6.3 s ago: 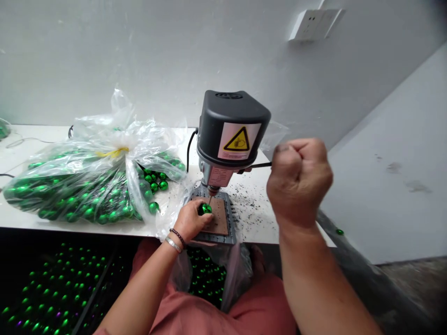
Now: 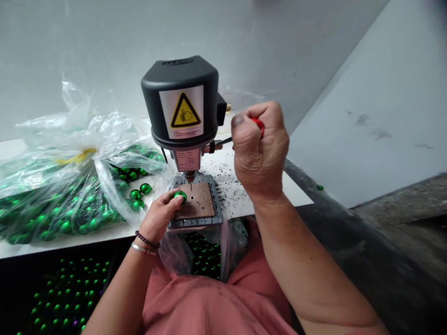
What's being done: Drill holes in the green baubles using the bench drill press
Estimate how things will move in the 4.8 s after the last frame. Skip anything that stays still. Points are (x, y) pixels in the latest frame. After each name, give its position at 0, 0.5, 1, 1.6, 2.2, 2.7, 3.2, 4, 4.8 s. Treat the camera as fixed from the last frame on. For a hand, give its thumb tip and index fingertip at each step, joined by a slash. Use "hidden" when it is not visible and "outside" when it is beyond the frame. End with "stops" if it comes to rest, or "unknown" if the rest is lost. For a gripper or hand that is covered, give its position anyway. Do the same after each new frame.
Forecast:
drill press feed lever with red grip: (242, 134) (242, 134) (242, 127) (241, 165) (236, 173) (240, 143) (240, 131) (241, 136) (243, 130)
shiny green bauble: (180, 196) (193, 192) (197, 193) (193, 193) (189, 195) (185, 196) (186, 272) hidden hidden
shiny green bauble: (145, 189) (145, 189) (145, 189) (145, 189) (145, 189) (145, 189) (148, 187) (165, 187) (192, 194)
shiny green bauble: (138, 205) (138, 205) (138, 205) (138, 205) (138, 205) (138, 205) (145, 205) (159, 204) hidden
left hand: (184, 197)/(183, 191) (194, 196)/(192, 188) (197, 199)/(193, 188) (197, 199)/(196, 188) (196, 199)/(195, 188) (194, 200)/(193, 191) (153, 186)/(152, 181) (166, 189)/(168, 182) (194, 200)/(193, 187)
right hand: (239, 115)/(240, 126) (238, 115)/(243, 129) (238, 97)/(244, 119) (234, 165)/(237, 167) (232, 176)/(234, 174) (236, 136)/(236, 143) (235, 114)/(238, 126) (238, 123)/(238, 132) (237, 110)/(240, 124)

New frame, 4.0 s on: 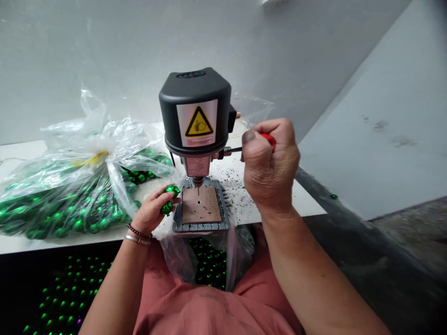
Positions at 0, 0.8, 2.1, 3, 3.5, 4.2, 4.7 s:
drill press feed lever with red grip: (251, 145) (254, 140) (248, 173) (248, 133) (251, 134) (253, 141) (249, 174)
shiny green bauble: (172, 191) (198, 199) (199, 199) hidden hidden hidden hidden
shiny green bauble: (166, 207) hidden hidden (182, 204) (192, 197) (200, 199) (199, 199)
left hand: (174, 193)/(175, 186) (201, 205)/(199, 192) (201, 206)/(203, 196) (179, 196)/(182, 197) (196, 199)/(193, 191) (203, 204)/(201, 192) (204, 204)/(204, 197)
right hand: (249, 133)/(248, 141) (249, 121)/(250, 134) (244, 174)/(244, 172) (245, 109)/(247, 124) (247, 109)/(251, 127) (249, 125)/(252, 137) (245, 176)/(245, 178)

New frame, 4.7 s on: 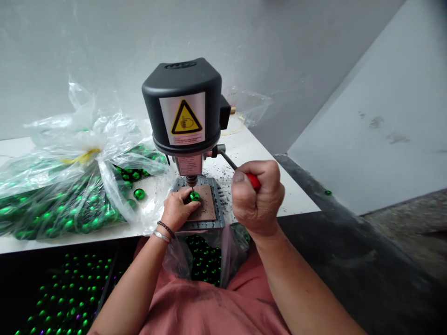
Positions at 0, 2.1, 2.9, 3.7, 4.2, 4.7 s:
drill press feed lever with red grip: (242, 173) (246, 135) hidden (244, 140) stops
shiny green bauble: hidden hidden hidden hidden (134, 182) (148, 185)
shiny green bauble: hidden hidden hidden (134, 190) (138, 196) (143, 204)
left hand: (198, 202)/(199, 194) (145, 170)/(140, 168) (161, 187)/(157, 178) (128, 174)/(131, 175) (139, 179)/(133, 176) (143, 188)/(145, 173)
right hand: (237, 175)/(237, 177) (235, 125)/(239, 130) unknown

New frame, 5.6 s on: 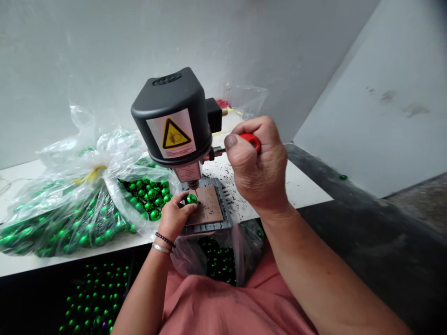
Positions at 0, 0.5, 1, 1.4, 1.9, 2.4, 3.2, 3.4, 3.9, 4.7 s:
drill press feed lever with red grip: (236, 146) (236, 146) (237, 148) (236, 148) (236, 150) (238, 173) (235, 150) (233, 145) stops
shiny green bauble: (191, 199) (197, 200) (194, 198) (195, 199) (199, 200) (199, 200) (197, 201) (200, 221) hidden hidden
shiny green bauble: hidden hidden hidden hidden hidden hidden hidden hidden (180, 204) (190, 205)
left hand: (195, 205)/(190, 194) (201, 207)/(199, 193) (196, 200)/(195, 194) (198, 202)/(196, 194) (203, 206)/(203, 196) (203, 206)/(202, 194) (202, 206)/(199, 197) (204, 230)/(203, 217) (189, 202)/(187, 198) (184, 204)/(187, 195)
right hand: (230, 135)/(231, 142) (231, 136)/(230, 142) (231, 136)/(231, 142) (229, 136)/(232, 142) (230, 143)/(234, 148) (234, 177)/(236, 179) (236, 145)/(235, 155) (232, 125)/(232, 140) (231, 127)/(232, 141) (231, 129)/(232, 141)

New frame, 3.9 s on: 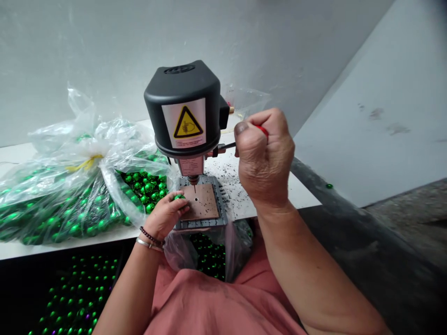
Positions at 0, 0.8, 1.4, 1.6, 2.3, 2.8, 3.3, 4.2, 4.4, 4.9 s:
drill press feed lever with red grip: (244, 140) (245, 140) (246, 142) (246, 143) (246, 142) (245, 152) (242, 174) (241, 139) stops
shiny green bauble: (179, 198) (188, 199) (185, 200) (185, 198) (195, 195) (197, 195) (197, 196) (192, 201) (198, 233) hidden
left hand: (188, 197)/(185, 193) (182, 198)/(186, 190) (184, 197)/(186, 190) (188, 196)/(185, 191) (199, 200)/(195, 189) (200, 201)/(198, 189) (200, 201)/(196, 189) (198, 207)/(197, 201) (191, 212)/(191, 202) (170, 198)/(167, 188)
right hand: (244, 122)/(242, 136) (245, 123)/(242, 137) (244, 126)/(241, 138) (244, 129)/(240, 138) (240, 125)/(242, 137) (240, 148)/(244, 156) (237, 177)/(238, 178) (246, 119)/(242, 136) (242, 118)/(240, 134) (242, 121)/(240, 136)

